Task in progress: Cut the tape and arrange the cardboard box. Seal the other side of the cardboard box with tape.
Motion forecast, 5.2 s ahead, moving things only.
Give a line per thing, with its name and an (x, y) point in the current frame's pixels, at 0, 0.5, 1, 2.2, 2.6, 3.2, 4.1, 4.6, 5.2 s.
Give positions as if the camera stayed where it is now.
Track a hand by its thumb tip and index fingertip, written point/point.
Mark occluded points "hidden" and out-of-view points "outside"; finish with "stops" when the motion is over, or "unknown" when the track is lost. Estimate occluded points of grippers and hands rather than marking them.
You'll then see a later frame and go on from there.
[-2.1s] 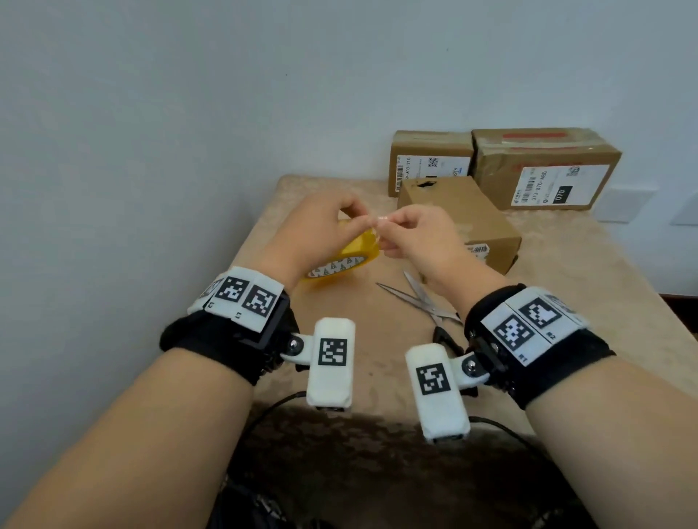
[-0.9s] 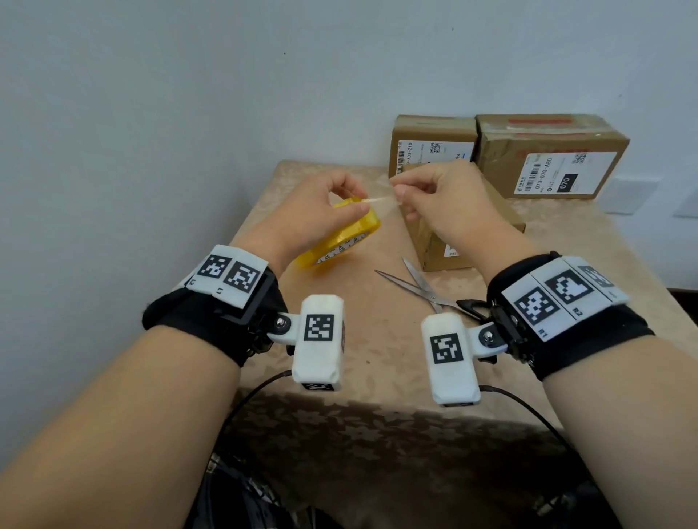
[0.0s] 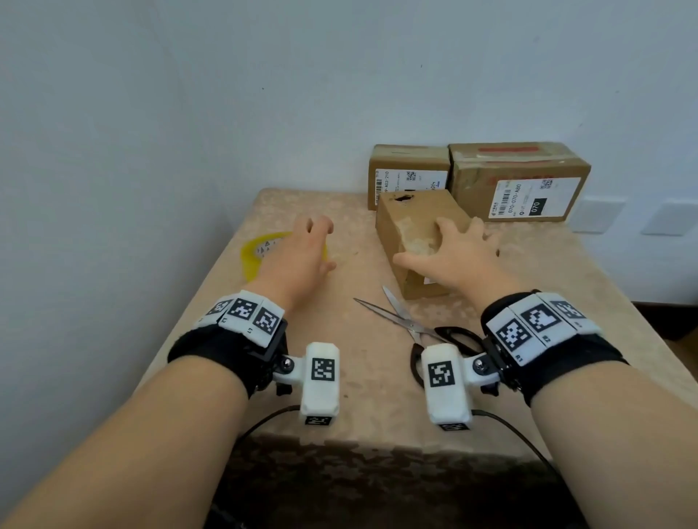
yellow tape roll: (270, 254) (286, 264) (286, 264) (286, 264) (286, 264) (310, 258) (512, 275) (519, 290) (521, 271)
small plain cardboard box: (425, 240) (452, 254) (466, 242) (409, 241) (406, 235) stops
left hand: (333, 263)/(327, 231) (400, 231)/(388, 213) (417, 251)/(412, 212) (422, 250)/(420, 242) (413, 241)/(412, 223) (347, 232)/(324, 190) (449, 215)/(444, 220) (451, 249)/(448, 256) (445, 237)/(440, 245)
right hand: (397, 256)/(437, 220) (488, 274)/(462, 236) (485, 231)/(499, 227) (431, 235)/(435, 247) (433, 226)/(434, 228) (395, 212)/(390, 223) (481, 208)/(493, 240) (473, 234)/(503, 256) (498, 205)/(528, 244)

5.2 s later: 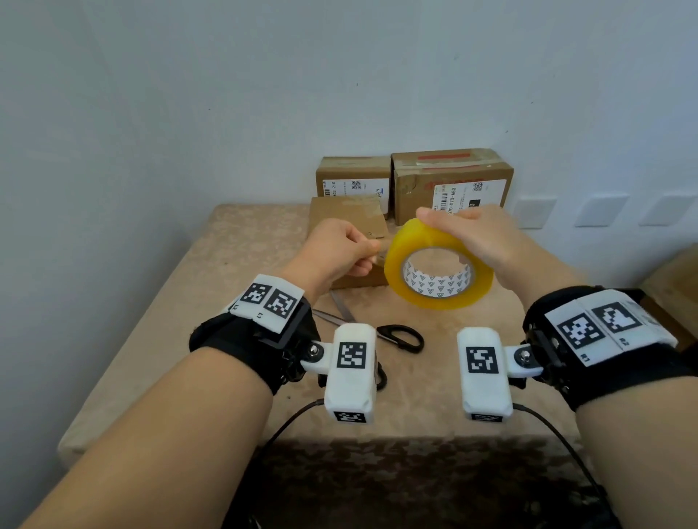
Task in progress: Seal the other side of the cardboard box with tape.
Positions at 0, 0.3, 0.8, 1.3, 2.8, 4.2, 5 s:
yellow tape roll: (437, 266) (460, 265) (441, 242) (434, 252) (448, 257) (402, 279) (245, 268)
small plain cardboard box: (349, 239) (349, 239) (349, 239) (352, 239) (339, 236) (367, 226) (335, 239)
left hand: (377, 241)/(371, 248) (359, 223)/(353, 228) (352, 220)/(345, 220) (344, 231)/(334, 217) (386, 244)/(359, 232) (357, 206)/(350, 221) (277, 242)/(282, 224)
right hand: (413, 209)/(447, 242) (406, 227)/(458, 240) (386, 220)/(430, 218) (385, 232)/(422, 222) (428, 213)/(452, 227) (389, 216)/(395, 238) (318, 258)/(334, 205)

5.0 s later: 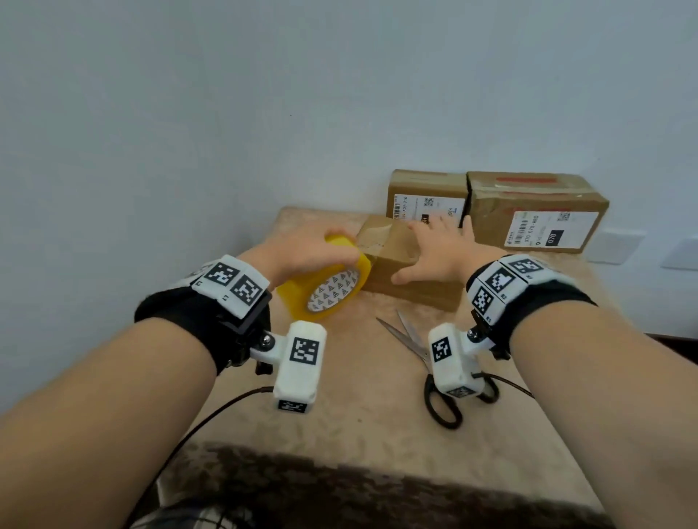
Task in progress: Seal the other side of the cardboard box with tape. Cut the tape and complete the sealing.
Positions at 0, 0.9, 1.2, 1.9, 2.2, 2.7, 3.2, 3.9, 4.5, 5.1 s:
yellow tape roll: (326, 284) (366, 278) (362, 278) (356, 275) (361, 276) (360, 273) (370, 277) (359, 281) (355, 282) (352, 282)
small plain cardboard box: (409, 260) (462, 278) (469, 272) (470, 270) (472, 269) (472, 277) (472, 277) (472, 277) (457, 281) (457, 280)
black-handled scissors: (426, 357) (426, 357) (426, 357) (426, 357) (426, 357) (426, 357) (428, 355) (447, 321) (453, 231) (456, 251)
left hand: (359, 260)/(363, 242) (402, 251)/(401, 235) (393, 256)/(389, 232) (383, 253)/(374, 225) (388, 252)/(380, 224) (366, 256)/(368, 225) (368, 277)/(373, 231) (387, 238)/(376, 225) (388, 260)/(384, 238) (393, 259)/(382, 242)
right hand: (389, 277)/(407, 222) (411, 243)/(436, 217) (409, 245)/(419, 224) (406, 250)/(432, 226) (418, 253)/(424, 259) (440, 251)/(436, 250) (435, 398)/(451, 367) (456, 337)/(458, 333) (431, 260)/(468, 237) (427, 276)/(469, 246)

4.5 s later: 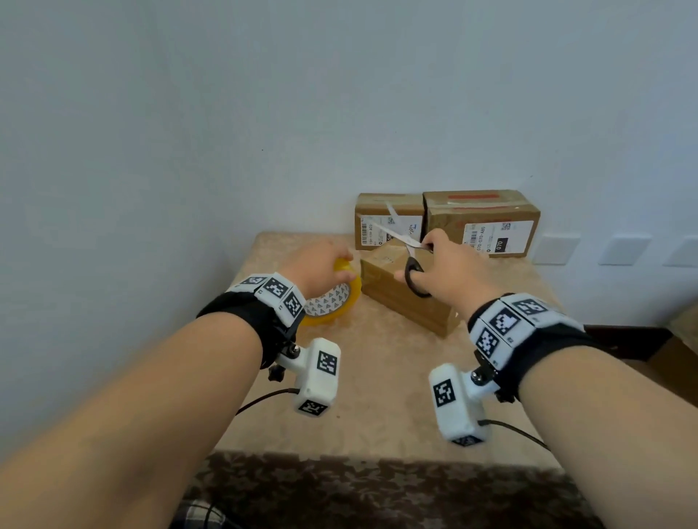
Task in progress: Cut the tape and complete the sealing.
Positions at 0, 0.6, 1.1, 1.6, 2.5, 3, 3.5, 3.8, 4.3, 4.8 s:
yellow tape roll: (328, 294) (326, 295) (327, 318) (338, 315) (320, 309) (330, 309) (333, 310) (321, 314) (346, 307) (337, 303)
small plain cardboard box: (414, 286) (416, 286) (441, 303) (437, 295) stops
black-handled scissors: (412, 244) (418, 260) (435, 272) (433, 311) (396, 315) (401, 313) (410, 314) (412, 321) (424, 321) (418, 346)
left hand: (356, 272)/(352, 254) (360, 272)/(350, 258) (363, 283)/(358, 272) (369, 288)/(362, 286) (357, 288)/(340, 283) (358, 285)/(340, 275) (360, 287)/(343, 278) (351, 279)/(350, 280) (379, 286)/(373, 293) (374, 272)/(368, 281)
right hand: (392, 270)/(423, 248) (393, 285)/(428, 256) (398, 295)/(442, 276) (406, 295)/(426, 340) (367, 301)/(383, 331) (373, 312)/(391, 332) (386, 313)/(408, 332) (391, 345)/(425, 338) (412, 338)/(442, 338) (419, 272)/(422, 283)

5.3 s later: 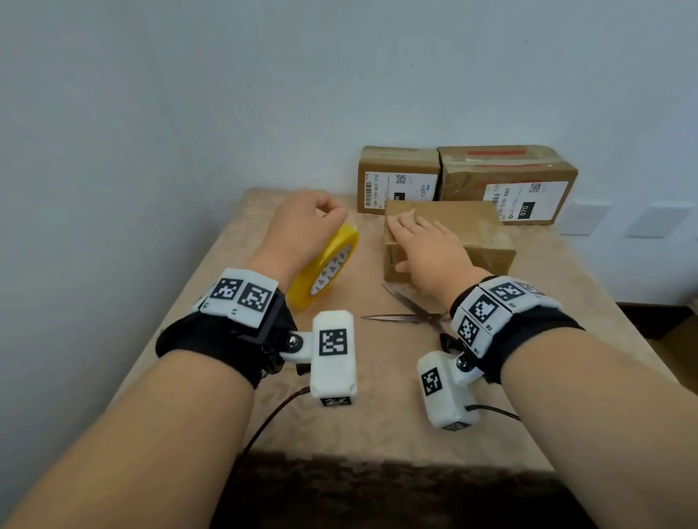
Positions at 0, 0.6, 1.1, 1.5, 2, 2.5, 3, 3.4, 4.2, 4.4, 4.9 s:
yellow tape roll: (325, 267) (335, 274) (341, 277) (346, 273) (339, 271) (342, 263) (336, 249) (345, 269) stops
small plain cardboard box: (448, 241) (453, 258) (453, 254) (453, 257) (453, 257) (453, 257) (453, 257) (453, 257) (453, 257) (453, 257) (460, 258)
left hand: (342, 209)/(346, 218) (361, 217)/(363, 225) (376, 229)/(378, 234) (385, 229)/(392, 234) (371, 224)/(387, 219) (366, 230)/(352, 245) (353, 208)/(364, 201) (385, 222)/(387, 215) (383, 225)/(396, 234) (385, 231)/(396, 240) (399, 245)/(387, 221)
right hand: (397, 261)/(389, 211) (377, 297)/(387, 218) (379, 290)/(399, 213) (381, 239)/(380, 244) (372, 230)/(373, 240) (377, 221)/(384, 242) (413, 194)/(423, 220) (438, 221)/(448, 240) (433, 226)/(447, 212) (431, 230)/(449, 216) (393, 270)/(406, 226)

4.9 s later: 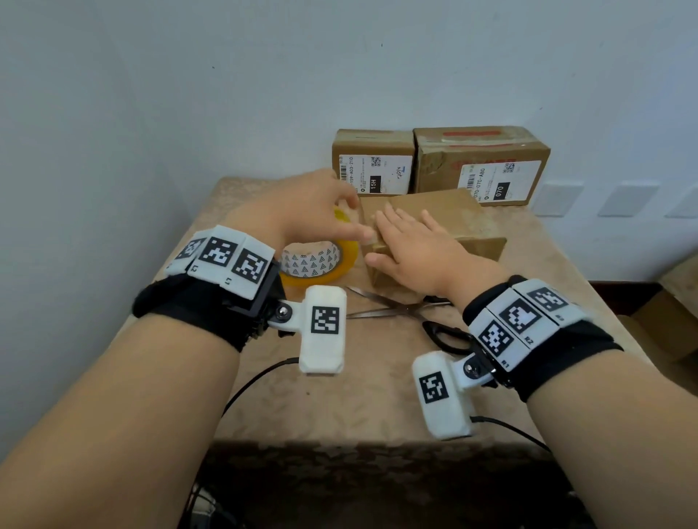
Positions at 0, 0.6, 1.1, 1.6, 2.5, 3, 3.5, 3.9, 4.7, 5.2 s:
yellow tape roll: (313, 254) (293, 260) (314, 263) (318, 256) (329, 261) (324, 263) (318, 260) (327, 249) (326, 252) (315, 260)
small plain cardboard box: (432, 238) (438, 233) (440, 233) (441, 230) (448, 232) stops
black-handled scissors: (409, 310) (409, 310) (409, 310) (409, 310) (413, 311) (470, 315) (407, 311) (390, 280) stops
left hand: (370, 227)/(359, 203) (337, 248)/(347, 223) (348, 254)/(364, 221) (355, 251)/(359, 211) (366, 239)/(359, 214) (357, 235)/(360, 215) (359, 219)/(345, 219) (358, 215)/(343, 219) (358, 241)/(344, 232) (351, 227)/(339, 220)
right hand: (366, 253)/(380, 209) (384, 252)/(397, 206) (382, 226)/(409, 207) (382, 232)/(405, 207) (441, 336)/(427, 295) (455, 341)/(459, 327) (387, 277)/(387, 331) (371, 250)/(371, 294) (367, 253)/(364, 301) (364, 260)/(370, 303)

